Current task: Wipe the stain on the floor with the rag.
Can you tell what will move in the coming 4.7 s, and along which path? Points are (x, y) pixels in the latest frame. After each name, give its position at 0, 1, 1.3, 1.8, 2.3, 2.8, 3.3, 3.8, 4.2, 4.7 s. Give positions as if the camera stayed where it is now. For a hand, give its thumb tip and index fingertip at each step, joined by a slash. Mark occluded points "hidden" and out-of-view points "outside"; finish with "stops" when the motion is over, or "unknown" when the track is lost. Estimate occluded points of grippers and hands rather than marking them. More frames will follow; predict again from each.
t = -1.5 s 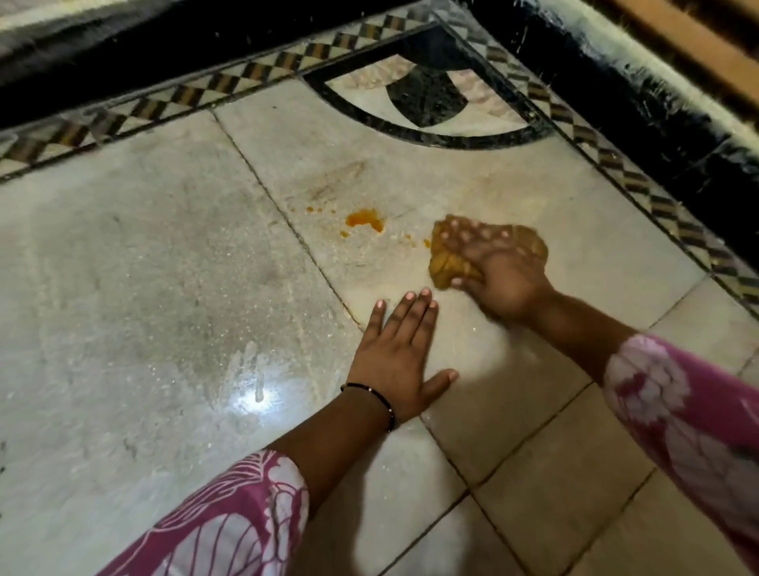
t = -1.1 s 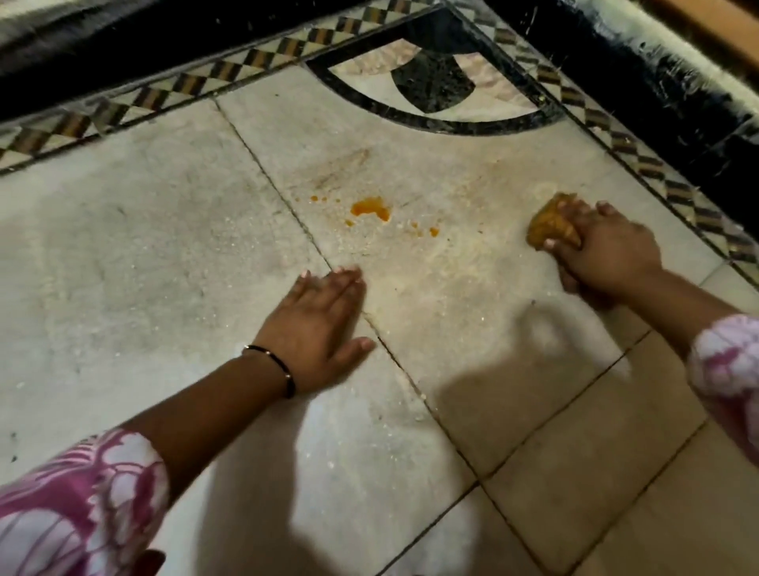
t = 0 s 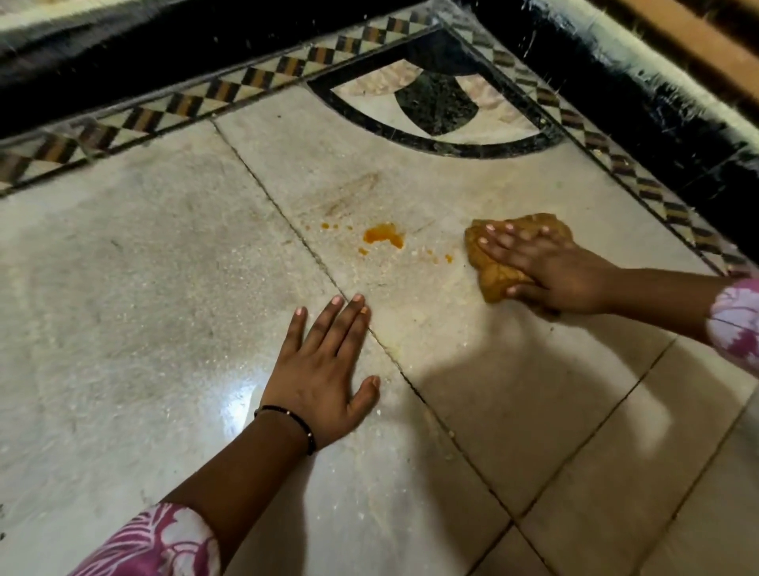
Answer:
mustard yellow patterned rag: (514, 253) (479, 200) (499, 274) (436, 274) (401, 223) (400, 193) (376, 214) (435, 258) (376, 239) (485, 231)
left hand: (376, 374)/(364, 309) (376, 374)/(364, 306) (375, 374)/(363, 305) (389, 368)/(303, 291) stops
right hand: (500, 294)/(487, 233) (445, 210)/(453, 164) (484, 313)/(465, 255) (427, 313)/(397, 258) (372, 259)/(360, 205) (399, 206)/(372, 170) (394, 229)/(356, 196) (453, 292)/(410, 262) (361, 283)/(335, 236) (452, 258)/(446, 211)

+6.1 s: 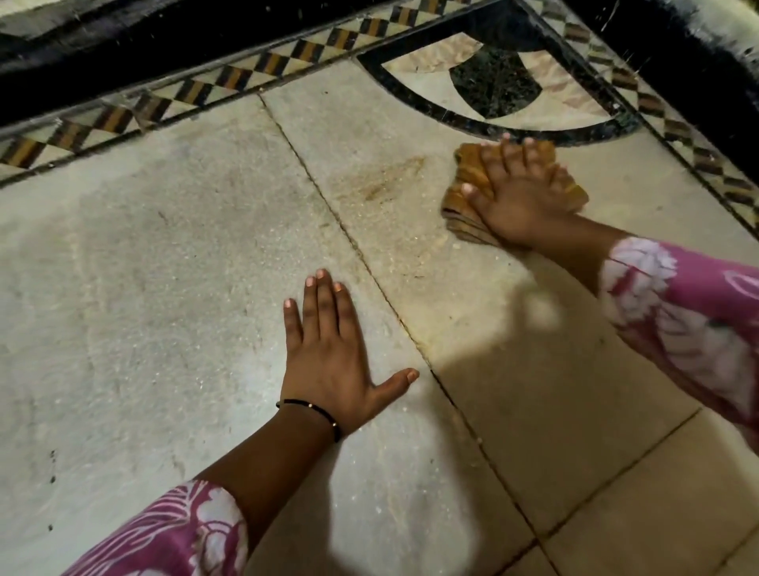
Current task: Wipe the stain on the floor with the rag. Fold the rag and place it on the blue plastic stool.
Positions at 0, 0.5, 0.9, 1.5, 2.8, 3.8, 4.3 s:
mustard yellow patterned rag: (508, 191) (482, 177) (476, 264) (517, 308) hidden hidden hidden
right hand: (464, 185)/(483, 144) (453, 181)/(440, 142) (462, 297)/(433, 250) (504, 332)/(476, 292) unknown

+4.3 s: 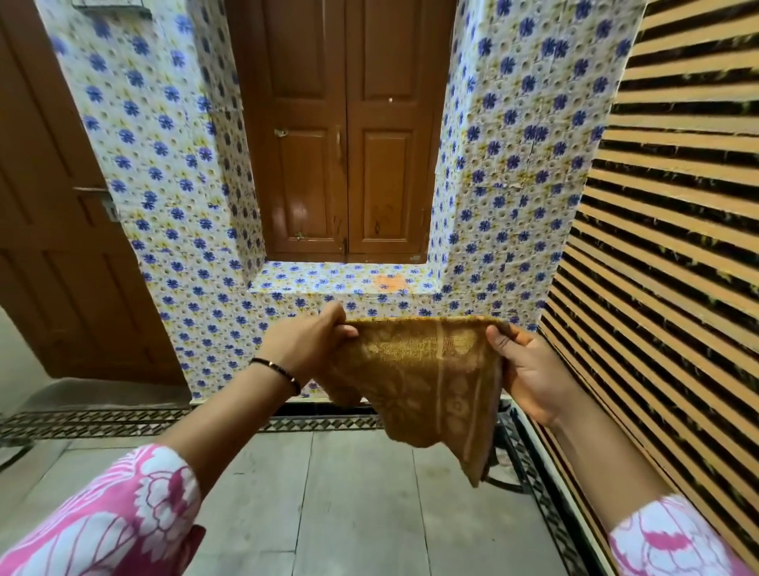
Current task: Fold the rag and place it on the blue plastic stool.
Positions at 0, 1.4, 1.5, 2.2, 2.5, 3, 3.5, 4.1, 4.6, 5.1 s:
mustard yellow patterned rag: (421, 378) (421, 353) (413, 351) (450, 358) (477, 364) (503, 360) (436, 376) (473, 384) (498, 344) (474, 348)
left hand: (359, 319)/(335, 318) (399, 290)/(411, 290) (396, 283)/(410, 281) (432, 327)/(452, 341) (459, 337)/(458, 338) (484, 296)/(468, 274) (392, 304)/(376, 297) (430, 351)/(436, 340) (437, 307)/(446, 317) (428, 302)/(449, 322)
right hand: (487, 328)/(475, 327) (459, 320)/(472, 296) (443, 325)/(449, 315) (472, 246)/(466, 251) (514, 268)/(509, 273) (572, 325)/(499, 302) (471, 335)/(460, 329) (489, 329)/(467, 327) (542, 290)/(544, 302) (529, 299)/(516, 298)

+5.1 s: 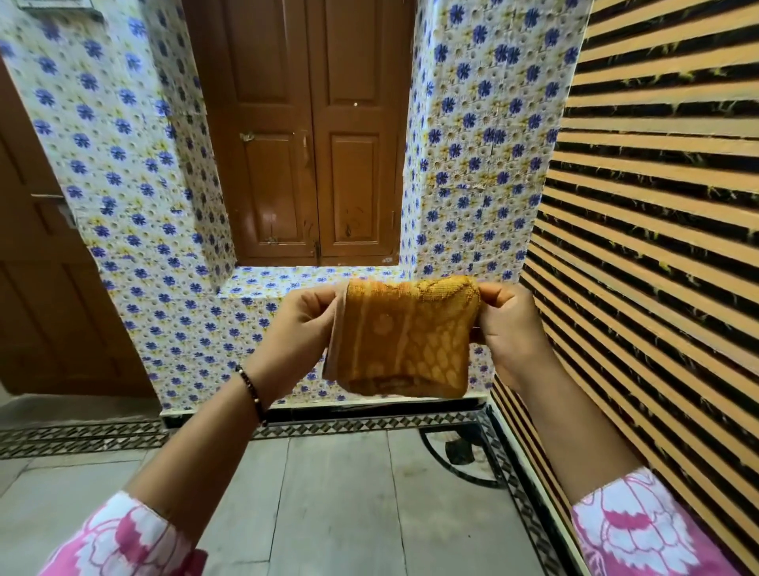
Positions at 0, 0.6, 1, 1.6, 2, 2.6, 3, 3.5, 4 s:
mustard yellow patterned rag: (403, 336) (394, 364) (428, 418) outside hidden hidden hidden hidden hidden
left hand: (355, 293)/(375, 311) (357, 307)/(376, 326) (374, 376)/(407, 394) outside unknown
right hand: (458, 287)/(444, 287) (431, 370)/(420, 357) (473, 402)/(458, 382) outside unknown

